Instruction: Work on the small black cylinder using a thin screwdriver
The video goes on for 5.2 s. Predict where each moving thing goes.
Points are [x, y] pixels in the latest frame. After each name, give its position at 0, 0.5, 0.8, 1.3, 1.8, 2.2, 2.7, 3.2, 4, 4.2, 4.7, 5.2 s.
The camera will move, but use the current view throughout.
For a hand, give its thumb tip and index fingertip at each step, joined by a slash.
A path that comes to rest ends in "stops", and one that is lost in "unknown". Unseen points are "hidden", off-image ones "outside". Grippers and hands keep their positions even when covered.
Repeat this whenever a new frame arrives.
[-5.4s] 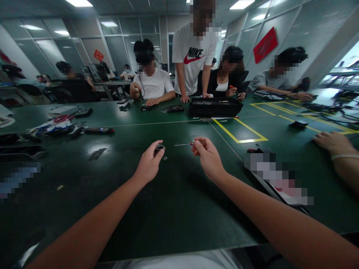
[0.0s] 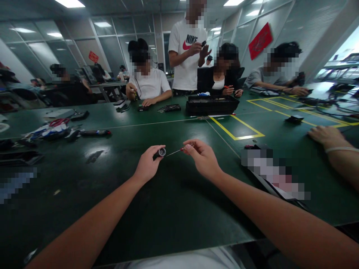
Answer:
thin red-handled screwdriver: [180, 150] [179, 151] [181, 149] [179, 151] [180, 152] [181, 152] [180, 153] [181, 154] [184, 147] stops
small black cylinder: [160, 153] [162, 156] [162, 156] [161, 154] [161, 155] [163, 156] [164, 157] [164, 158] [164, 154] [160, 153] [163, 168] [164, 170]
left hand: [161, 156]/[165, 146] [164, 159]/[167, 149] [164, 159]/[167, 149] [163, 159]/[164, 148] [163, 159]/[165, 149] [164, 160]/[167, 150] [166, 161]/[168, 150] [166, 161]/[169, 151] [166, 159]/[168, 147] [164, 156]/[164, 144] [170, 171]/[170, 167] [170, 174]/[171, 170]
right hand: [186, 146]/[182, 145] [184, 148]/[181, 145] [185, 145]/[183, 144] [181, 149]/[184, 154] [179, 151]/[184, 157] [182, 150]/[180, 153] [185, 147]/[182, 148] [186, 146]/[184, 151] [194, 139]/[192, 142] stops

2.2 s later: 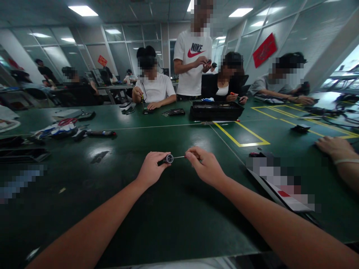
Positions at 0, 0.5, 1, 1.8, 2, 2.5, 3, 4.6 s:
thin red-handled screwdriver: [186, 156] [185, 157] [186, 158] [189, 151] [191, 149] [190, 150] [190, 151] [188, 152]
small black cylinder: [167, 159] [168, 160] [168, 161] [168, 157] [165, 156] [167, 171] [168, 173] hidden
left hand: [168, 163]/[171, 153] [170, 164]/[172, 153] [170, 164]/[173, 154] [170, 162]/[172, 150] [169, 159]/[169, 147] [174, 175]/[174, 170] [174, 177]/[174, 174] unknown
right hand: [187, 154]/[185, 156] [190, 151]/[187, 152] [192, 150]/[189, 155] [199, 143]/[197, 147] [200, 143]/[197, 145] [200, 142]/[197, 145] [199, 143]/[196, 145] [195, 144]/[192, 147]

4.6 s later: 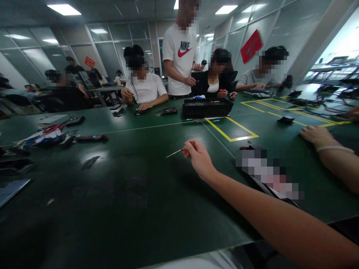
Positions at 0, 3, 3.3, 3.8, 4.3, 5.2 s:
small black cylinder: hidden [46, 177] [122, 156] [166, 158] stops
right hand: [186, 143]/[184, 146] [185, 142]/[184, 146] [188, 141]/[185, 144] [188, 142]/[186, 146] [188, 143]/[186, 145] [180, 150]/[189, 160]

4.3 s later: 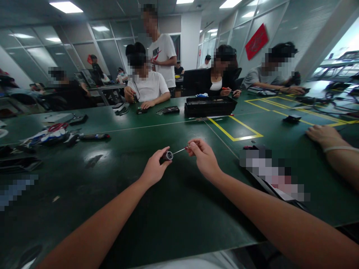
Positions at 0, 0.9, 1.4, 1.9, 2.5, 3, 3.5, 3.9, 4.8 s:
right hand: [190, 143]/[188, 144] [182, 149]/[191, 160] [182, 154]/[181, 152] [187, 144]/[181, 143] [187, 150]/[180, 147] [185, 150]/[181, 143] [187, 148]/[186, 145] [193, 140]/[192, 145] [186, 144]/[193, 155]

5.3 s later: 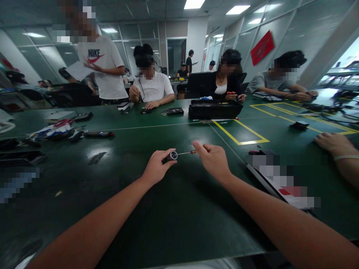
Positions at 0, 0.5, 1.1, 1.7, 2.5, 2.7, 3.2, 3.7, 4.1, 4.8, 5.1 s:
right hand: [194, 142]/[201, 159] [193, 142]/[203, 161] [188, 153]/[186, 153] [192, 148]/[187, 144] [192, 149]/[191, 149] [191, 150]/[191, 149] [187, 150]/[193, 156] [191, 148]/[188, 153] [194, 146]/[192, 148] [193, 144]/[191, 149] [189, 147]/[195, 160]

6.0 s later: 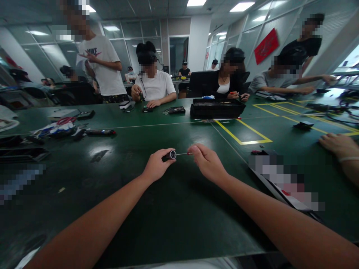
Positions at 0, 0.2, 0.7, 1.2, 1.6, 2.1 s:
thin red-handled screwdriver: [187, 153] [187, 154] [187, 153] [192, 150] stops
right hand: [192, 148]/[188, 151] [193, 149]/[189, 147] [192, 151]/[190, 148] [202, 140]/[198, 145] [198, 143]/[195, 146] [198, 145]/[196, 146]

